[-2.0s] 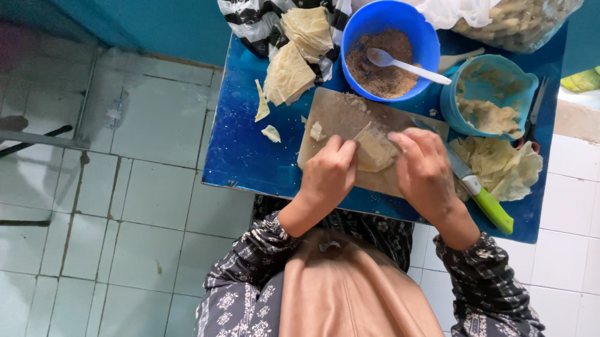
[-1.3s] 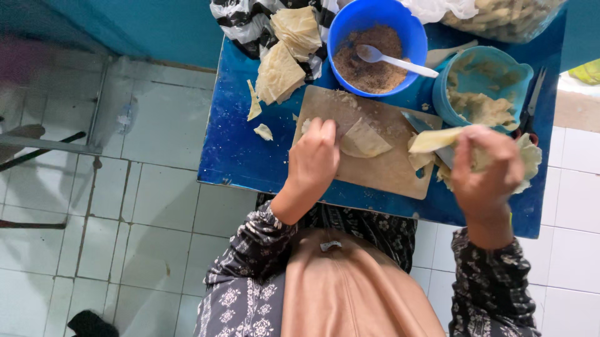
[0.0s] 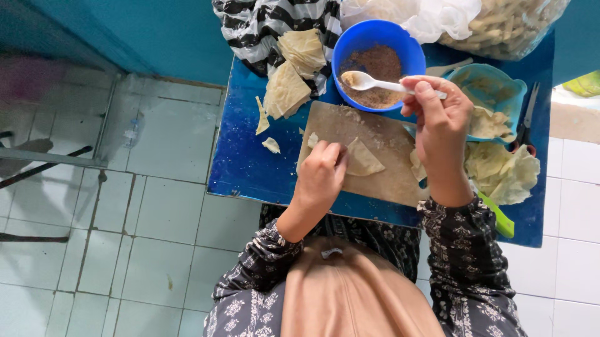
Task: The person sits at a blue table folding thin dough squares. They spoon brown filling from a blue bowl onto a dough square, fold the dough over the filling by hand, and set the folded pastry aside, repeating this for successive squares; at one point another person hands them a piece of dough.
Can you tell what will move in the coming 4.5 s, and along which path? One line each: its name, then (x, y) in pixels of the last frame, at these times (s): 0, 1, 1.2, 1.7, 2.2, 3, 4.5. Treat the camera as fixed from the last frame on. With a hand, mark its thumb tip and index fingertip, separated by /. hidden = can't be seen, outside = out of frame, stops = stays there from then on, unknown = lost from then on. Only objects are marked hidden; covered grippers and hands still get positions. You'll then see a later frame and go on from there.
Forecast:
white plastic spoon: (389, 86) (402, 165) (413, 95) (388, 83) stops
left hand: (346, 156)/(345, 152) (351, 164)/(346, 144) (355, 165)/(353, 155) (358, 166)/(353, 163) (357, 169)/(352, 153) (350, 170)/(351, 165) (353, 155)/(359, 143)
right hand: (424, 83)/(412, 81) (429, 175)/(421, 171) (444, 117)/(425, 103) (381, 165)/(392, 158) (370, 165)/(376, 151) (368, 167)/(372, 165) (367, 165)/(368, 153)

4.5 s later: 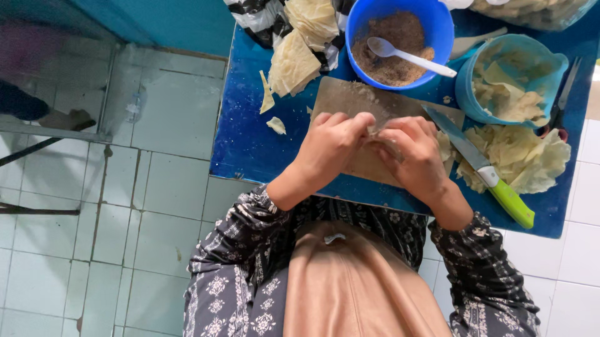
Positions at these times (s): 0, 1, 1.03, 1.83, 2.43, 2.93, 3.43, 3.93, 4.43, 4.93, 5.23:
thin dough square: (372, 134) (367, 115) (366, 113) hidden hidden hidden hidden hidden hidden hidden hidden
thin dough square: (293, 63) (293, 63) (293, 63) (300, 61) (342, 103) (380, 149) (369, 144) (366, 136) stops
pale yellow dough piece: (501, 80) (501, 80) (501, 80) (501, 80) (501, 80) (501, 80) (501, 80) (501, 80) (501, 80) (527, 83) (396, 148)
left hand: (364, 136)/(370, 124) (333, 120)/(338, 86) (329, 116)/(331, 83) (301, 80)/(297, 71) (345, 137)/(337, 116) (365, 144)/(365, 130) (356, 141)/(365, 130) (350, 136)/(350, 117) (337, 134)/(341, 122) (350, 145)/(354, 135) (386, 163)/(400, 152)
right hand: (378, 148)/(380, 135) (367, 123)/(367, 110) (366, 121)/(366, 110) unknown

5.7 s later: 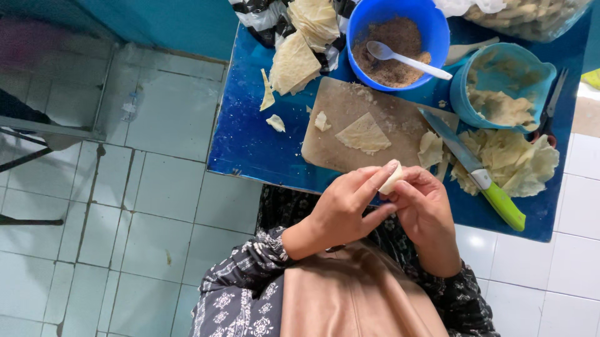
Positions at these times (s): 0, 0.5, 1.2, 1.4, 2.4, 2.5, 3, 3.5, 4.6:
pale yellow dough piece: (390, 179) (379, 177) (366, 145) stops
left hand: (387, 203)/(390, 163) (365, 187)/(371, 171) (350, 148)/(351, 134) (346, 148)/(348, 142) (345, 144)/(345, 128) (345, 145)/(345, 129) (353, 153)/(356, 136) (353, 151)/(358, 134) (354, 151)/(359, 131)
right hand: (403, 184)/(397, 177) (375, 198)/(380, 185) (380, 145)/(385, 136) (467, 132)/(471, 105) (475, 131)/(482, 126) (473, 132)/(479, 126) (397, 152)/(368, 128) (407, 146)/(387, 115) (418, 166)/(395, 133)

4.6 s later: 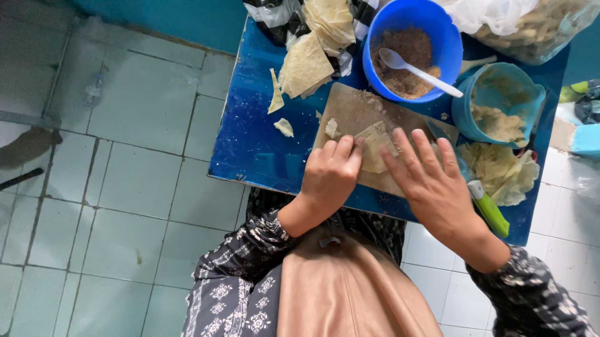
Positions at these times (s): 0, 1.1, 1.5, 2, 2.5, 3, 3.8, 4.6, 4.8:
white plastic spoon: (417, 72) (395, 67) (417, 73) (425, 89) (432, 67) (402, 64) (411, 158) (419, 69) (414, 60)
left hand: (353, 156)/(360, 137) (349, 155)/(349, 138) (349, 155)/(351, 138) (346, 154)/(347, 137) (347, 155)/(347, 138) (347, 158)/(349, 142) (346, 159)/(349, 142) (361, 159)/(363, 149) (362, 157)/(360, 150)
right hand: (413, 173)/(393, 140) (391, 68)/(390, 60) (449, 70)/(433, 69) (465, 84)/(448, 84) (444, 66)/(436, 65) (432, 56)/(417, 59) (449, 159)/(435, 154) (447, 65)/(454, 58) (435, 80)/(449, 79)

